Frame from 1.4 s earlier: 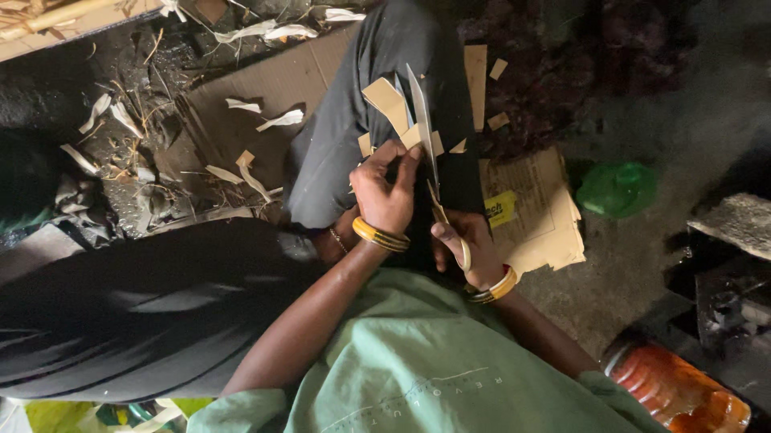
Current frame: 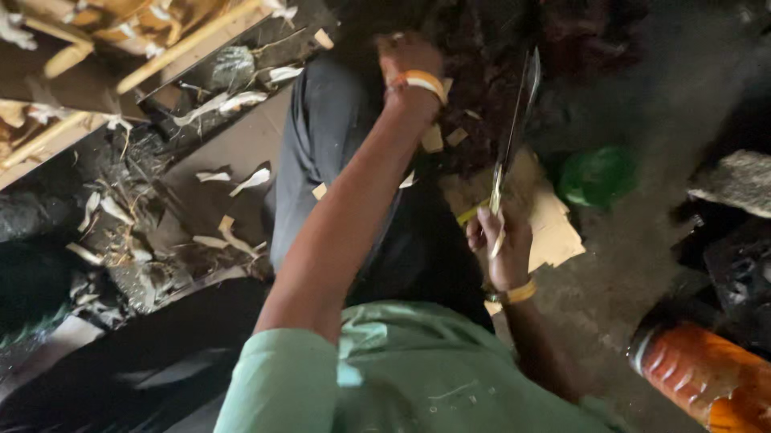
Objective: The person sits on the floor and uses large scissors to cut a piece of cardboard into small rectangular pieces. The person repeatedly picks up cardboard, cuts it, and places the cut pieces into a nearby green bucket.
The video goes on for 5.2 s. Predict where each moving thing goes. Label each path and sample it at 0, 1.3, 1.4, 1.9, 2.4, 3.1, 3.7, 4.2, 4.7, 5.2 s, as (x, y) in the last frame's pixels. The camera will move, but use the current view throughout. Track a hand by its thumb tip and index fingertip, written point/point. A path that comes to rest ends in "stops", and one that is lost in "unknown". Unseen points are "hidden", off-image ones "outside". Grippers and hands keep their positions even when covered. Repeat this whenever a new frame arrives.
large brass-handled scissors: (502, 168) (438, 239) (440, 241) (425, 224) (422, 224) (415, 217) stops
folded tan cardboard sheet: hidden (350, 129) (351, 117) (382, 149) (386, 154) (397, 168) (414, 188) (434, 190) (443, 118) (443, 118)
notched cardboard strip: hidden hidden hidden hidden hidden hidden hidden (391, 221) (372, 203) (378, 202)
left hand: (425, 60)/(422, 50) (313, 158)/(302, 141) (319, 155)/(309, 143) (359, 187)/(347, 170) (365, 194)/(352, 179) (377, 204)/(365, 179) (375, 194)/(367, 196) (384, 202)/(380, 207) (361, 175)/(362, 177) (368, 176)/(365, 173)
right hand: (484, 209)/(475, 223) (457, 292)/(458, 283) (459, 295)/(461, 286) (439, 275)/(444, 273) (435, 271)/(439, 271) (427, 262)/(429, 269) (425, 264)/(431, 273) (430, 256)/(430, 265) (431, 270)/(441, 270) (426, 260)/(434, 268)

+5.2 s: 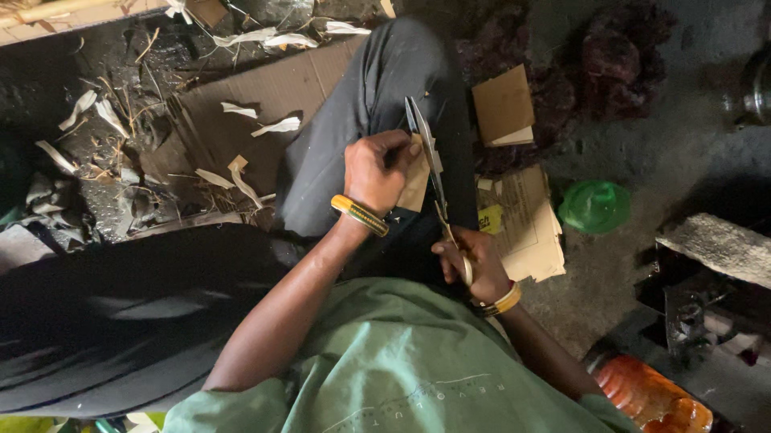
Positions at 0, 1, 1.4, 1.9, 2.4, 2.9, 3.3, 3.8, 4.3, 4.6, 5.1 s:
large brass-handled scissors: (440, 200) (480, 168) (492, 145) (445, 204) (446, 206) (460, 183) (475, 172) (452, 206) (445, 192) (442, 189) (451, 183)
notched cardboard strip: (414, 177) (417, 206) (431, 213) (435, 232) (434, 230) (435, 225) (425, 216) (414, 128) (418, 150) (416, 149) (413, 160)
left hand: (413, 148)/(410, 145) (416, 182)/(414, 190) (415, 197)/(426, 198) (427, 218)/(431, 208) (420, 218)/(430, 212) (425, 223)/(430, 208) (416, 204)/(417, 193) (403, 132)/(394, 130) (417, 152)/(420, 133) (414, 151)/(419, 132) (407, 162)/(414, 143)
right hand: (438, 245)/(442, 256) (449, 229)/(457, 226) (445, 210)/(467, 199) (449, 217)/(462, 207) (451, 222)/(465, 216) (440, 223)/(459, 216) (449, 221)/(463, 209) (460, 253)/(444, 255) (452, 241)/(442, 249) (439, 238)/(437, 247) (450, 232)/(443, 239)

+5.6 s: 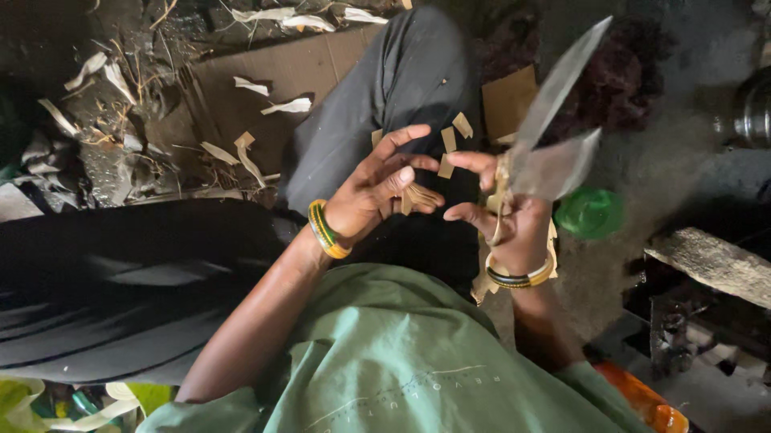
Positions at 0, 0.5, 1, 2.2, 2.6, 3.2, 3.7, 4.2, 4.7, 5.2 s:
large brass-handled scissors: (520, 168) (463, 149) (488, 148) (451, 193) (448, 189) (444, 183) stops
notched cardboard strip: (420, 198) (432, 207) (437, 196) (441, 93) (449, 91) (454, 99) (451, 98) (453, 107) stops
left hand: (406, 174)/(422, 136) (428, 202)/(431, 131) (423, 201)/(411, 147) (432, 135)/(418, 100) (431, 132)/(427, 128) (435, 137)/(430, 140) (436, 141)/(430, 145) stops
right hand: (450, 213)/(482, 185) (440, 204)/(454, 194) (445, 196)/(467, 191) (457, 243)/(450, 245) (451, 242)/(451, 246) (448, 236)/(448, 244) (447, 231)/(449, 248) (450, 232)/(450, 246) (449, 233)/(447, 242) (455, 233)/(445, 239)

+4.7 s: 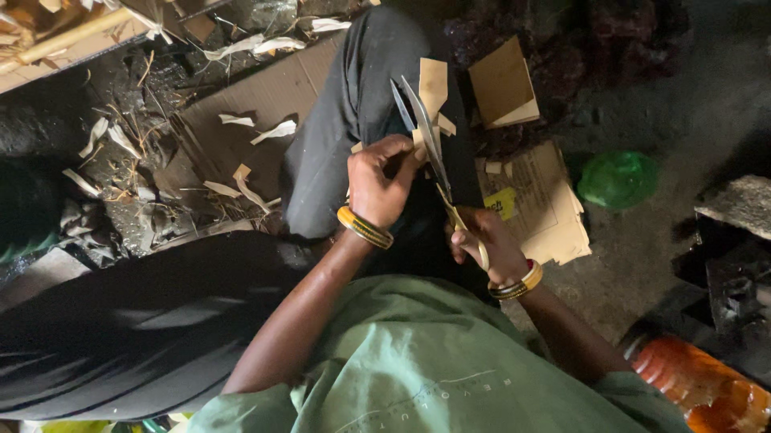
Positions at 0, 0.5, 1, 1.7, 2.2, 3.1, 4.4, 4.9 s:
large brass-handled scissors: (441, 179) (441, 175) (434, 175) (429, 181) (540, 141) (448, 173) (446, 168) (442, 175)
notched cardboard strip: (430, 103) (432, 101) (405, 108) (398, 106) (425, 150) (396, 75) (404, 99) (381, 84)
left hand: (420, 149)/(416, 152) (418, 145)/(416, 149) (414, 154)/(407, 164) (407, 149)/(403, 169) (421, 181)/(421, 191) (413, 121)/(396, 92) (416, 141)/(397, 114) (405, 128)/(387, 103)
right hand: (450, 232)/(453, 239) (456, 231)/(451, 236) (443, 233)/(425, 246) (443, 238)/(419, 245) (439, 196)/(468, 188) (464, 237)/(451, 238) (453, 228)/(441, 230) (455, 234)/(444, 234)

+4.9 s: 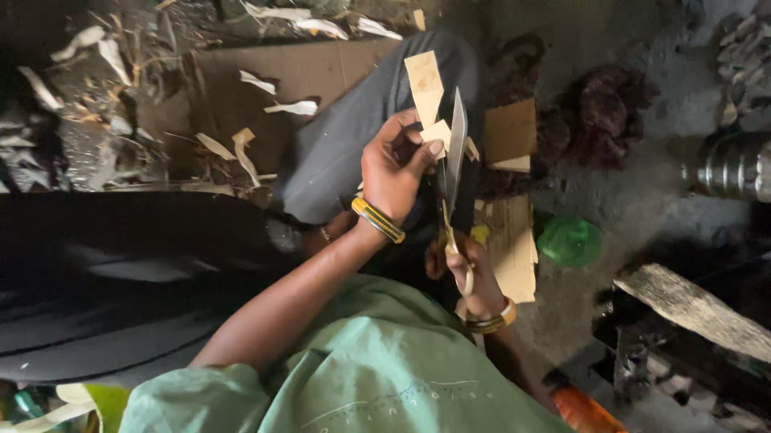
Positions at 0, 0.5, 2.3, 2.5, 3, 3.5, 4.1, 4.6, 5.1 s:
large brass-handled scissors: (449, 198) (494, 165) hidden (474, 198) (452, 213) (450, 208) (446, 200) (444, 194) (448, 192)
folded tan cardboard sheet: (510, 136) hidden (442, 106) (438, 72) (464, 118) (467, 125) (469, 144) (473, 161) (478, 174)
notched cardboard strip: (428, 101) outside hidden hidden hidden hidden hidden hidden hidden
left hand: (437, 147)/(427, 119) outside (443, 99)/(424, 38) (404, 80)/(400, 70) (436, 118)/(431, 116) (436, 130)/(431, 120) (436, 149)/(423, 141) (439, 170)/(428, 161) (438, 161)/(421, 179)
right hand: (452, 255)/(433, 254) (475, 207)/(473, 216) (423, 191)/(419, 195) (469, 249)/(461, 248) (454, 262)/(446, 258) (448, 255)/(444, 254) (438, 245)/(436, 255) (435, 239)/(433, 251) (440, 236)/(439, 251)

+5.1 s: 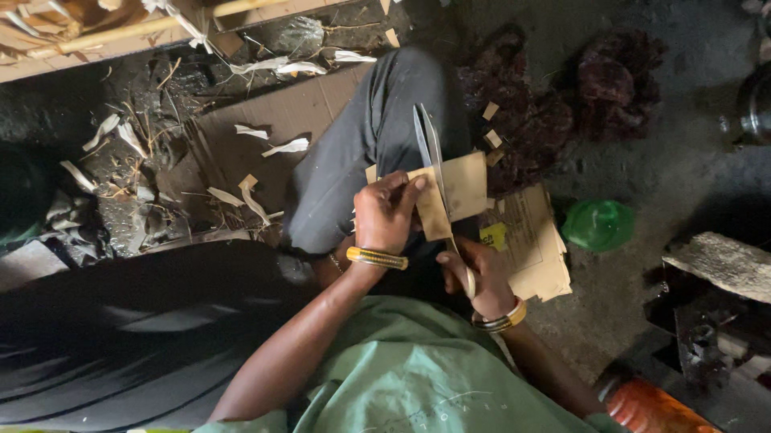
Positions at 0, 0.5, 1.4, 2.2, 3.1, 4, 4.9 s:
large brass-handled scissors: (443, 207) (442, 211) (441, 211) (501, 161) (459, 193) (453, 217) (444, 204)
folded tan cardboard sheet: (452, 192) (487, 167) stops
small cardboard strip: hidden (411, 189) (420, 214) (434, 220) (437, 238) (419, 152) (421, 164)
left hand: (422, 181)/(409, 201) (414, 154)/(409, 154) (422, 183)/(416, 183) (430, 210)/(427, 203) (429, 231)/(434, 221) (411, 155)/(413, 135) (422, 168)/(423, 151)
right hand: (442, 254)/(446, 269) (446, 266)/(450, 270) (441, 259)/(440, 265) (449, 224)/(469, 212) (450, 228)/(462, 227) (465, 270)/(451, 275) (442, 253)/(444, 267)

